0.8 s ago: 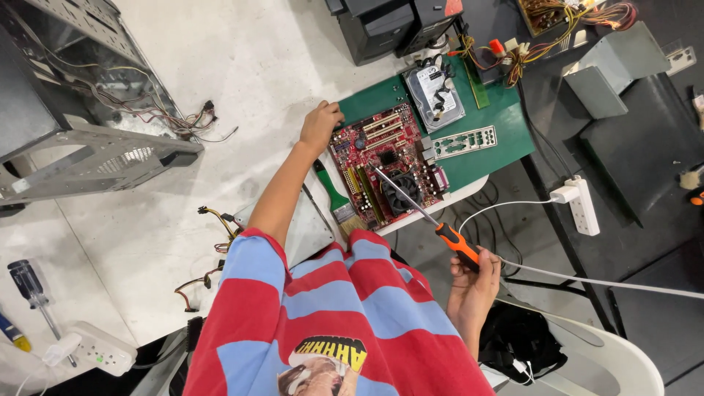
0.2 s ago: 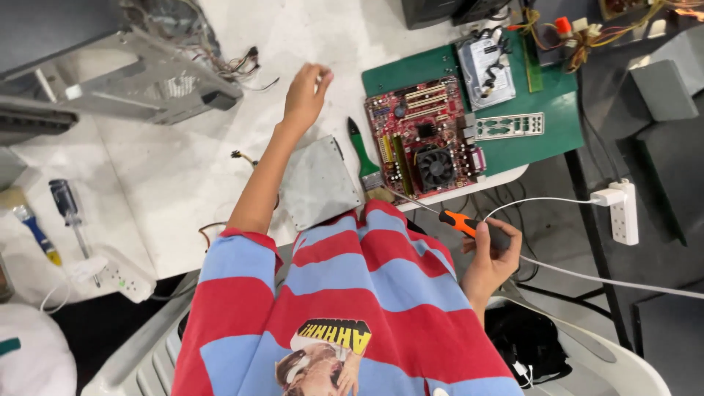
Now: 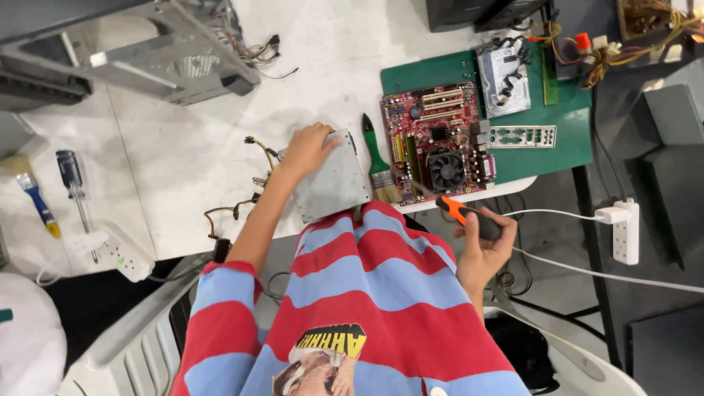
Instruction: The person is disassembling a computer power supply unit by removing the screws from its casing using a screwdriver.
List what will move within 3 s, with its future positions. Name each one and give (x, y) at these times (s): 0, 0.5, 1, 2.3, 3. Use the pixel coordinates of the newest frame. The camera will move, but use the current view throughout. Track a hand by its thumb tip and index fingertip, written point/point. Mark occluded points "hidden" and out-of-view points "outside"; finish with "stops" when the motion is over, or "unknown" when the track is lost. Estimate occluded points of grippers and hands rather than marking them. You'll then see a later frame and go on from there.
orange and black screwdriver: (445, 204) (372, 185) (369, 181) (369, 139) (313, 164)
left hand: (340, 139)/(333, 135) (323, 154)/(312, 146) (273, 169)/(267, 158) (355, 163)/(327, 148) (335, 176)/(325, 145)
right hand: (471, 214)/(485, 213) (371, 211)/(374, 180) (370, 209)/(370, 174) (423, 106)/(400, 121) (304, 161)/(315, 153)

